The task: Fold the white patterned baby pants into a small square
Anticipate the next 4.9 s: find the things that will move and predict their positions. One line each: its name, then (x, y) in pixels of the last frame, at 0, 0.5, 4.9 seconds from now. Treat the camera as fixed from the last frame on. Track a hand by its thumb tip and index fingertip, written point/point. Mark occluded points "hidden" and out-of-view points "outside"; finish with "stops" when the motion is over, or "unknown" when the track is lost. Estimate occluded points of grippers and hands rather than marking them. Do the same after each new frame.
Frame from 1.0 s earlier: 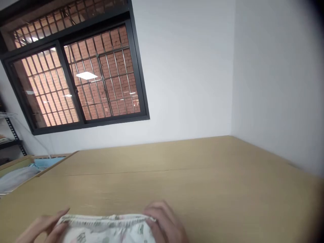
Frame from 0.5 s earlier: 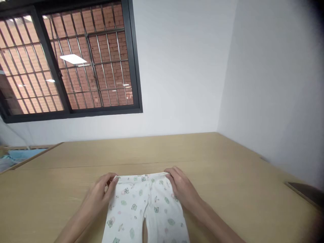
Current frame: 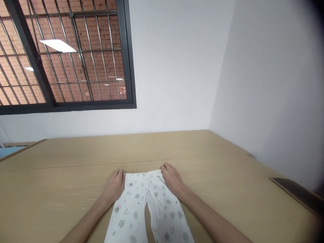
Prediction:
white patterned baby pants: (147, 209) (149, 197) (127, 193)
left hand: (123, 174)/(124, 178) (128, 159)/(128, 160) outside/(119, 233)
right hand: (165, 171)/(162, 173) (163, 157)/(160, 157) (128, 196)/(127, 192)

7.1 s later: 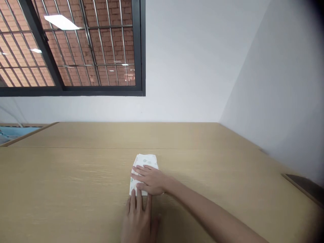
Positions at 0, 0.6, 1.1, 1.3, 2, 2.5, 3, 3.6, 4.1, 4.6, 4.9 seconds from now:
white patterned baby pants: (144, 173) (146, 176) (147, 167) (148, 164) (146, 160) (146, 162) (149, 160) (148, 158) (145, 152) stops
left hand: (152, 214)/(149, 193) (130, 206)/(143, 190) (136, 170)/(138, 173) (137, 159)/(139, 160) (151, 170)/(153, 157) (150, 170)/(142, 157) (144, 168)/(143, 155) (141, 156)/(137, 151) (142, 159)/(140, 154) (154, 169)/(150, 158) (154, 169)/(151, 157)
right hand: (138, 186)/(131, 175) (147, 168)/(143, 161) (157, 177)/(153, 176) (155, 160)/(155, 162) (149, 161)/(146, 151) (149, 167)/(149, 155) (155, 167)/(150, 153) (156, 150)/(159, 145) (148, 140)/(148, 135) (141, 155)/(137, 151) (146, 148)/(144, 143)

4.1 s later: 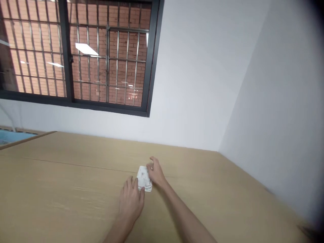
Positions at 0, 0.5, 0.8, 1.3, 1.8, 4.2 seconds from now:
white patterned baby pants: (144, 179) (143, 177) (142, 179) (144, 178) (146, 183) outside
left hand: (141, 188)/(139, 181) (153, 201)/(149, 186) (153, 202)/(150, 185) (135, 183)/(132, 182) (137, 188)/(138, 188) unknown
right hand: (148, 165)/(149, 158) (140, 181)/(135, 176) (145, 174)/(144, 167) (151, 172)/(150, 165) (154, 180)/(152, 177) (168, 231)/(158, 217)

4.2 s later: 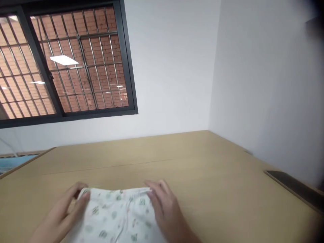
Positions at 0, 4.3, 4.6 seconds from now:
white patterned baby pants: (119, 217) (131, 195) (132, 196)
right hand: (148, 192)/(141, 185) (126, 178)/(125, 170) (130, 168)/(130, 161)

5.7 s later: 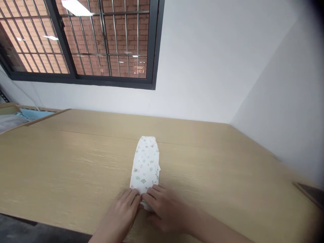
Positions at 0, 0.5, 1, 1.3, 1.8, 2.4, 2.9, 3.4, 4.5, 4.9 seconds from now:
white patterned baby pants: (145, 170) (147, 170) (153, 184) (153, 177) (154, 170) (151, 167) (150, 172) (151, 170) (152, 158) (150, 155)
left hand: (136, 204)/(141, 204) (139, 210)/(142, 209) (134, 211)/(138, 209) (143, 159)/(145, 159) (149, 161)/(149, 156) (157, 205)/(153, 192) (153, 203)/(155, 183) (139, 188)/(143, 184) (141, 153)/(143, 148) (152, 164)/(155, 152)
right hand: (148, 216)/(146, 205) (156, 209)/(150, 210) (173, 224)/(160, 216) (163, 161)/(159, 156) (162, 149)/(160, 144) (140, 193)/(131, 182) (149, 160)/(143, 151) (157, 171)/(155, 170) (160, 153)/(162, 151) (150, 156)/(148, 147)

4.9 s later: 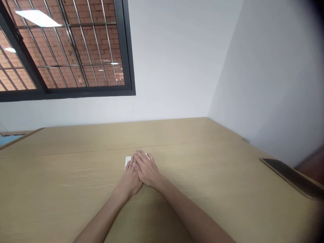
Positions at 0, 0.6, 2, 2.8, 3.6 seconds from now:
left hand: (141, 171)/(143, 158) (144, 175)/(133, 159) (132, 162)/(130, 155) (147, 174)/(144, 162) (130, 160)/(131, 163)
right hand: (136, 164)/(134, 155) (140, 168)/(139, 156) (141, 145)/(146, 134) (135, 158)/(131, 153) (145, 148)/(144, 143)

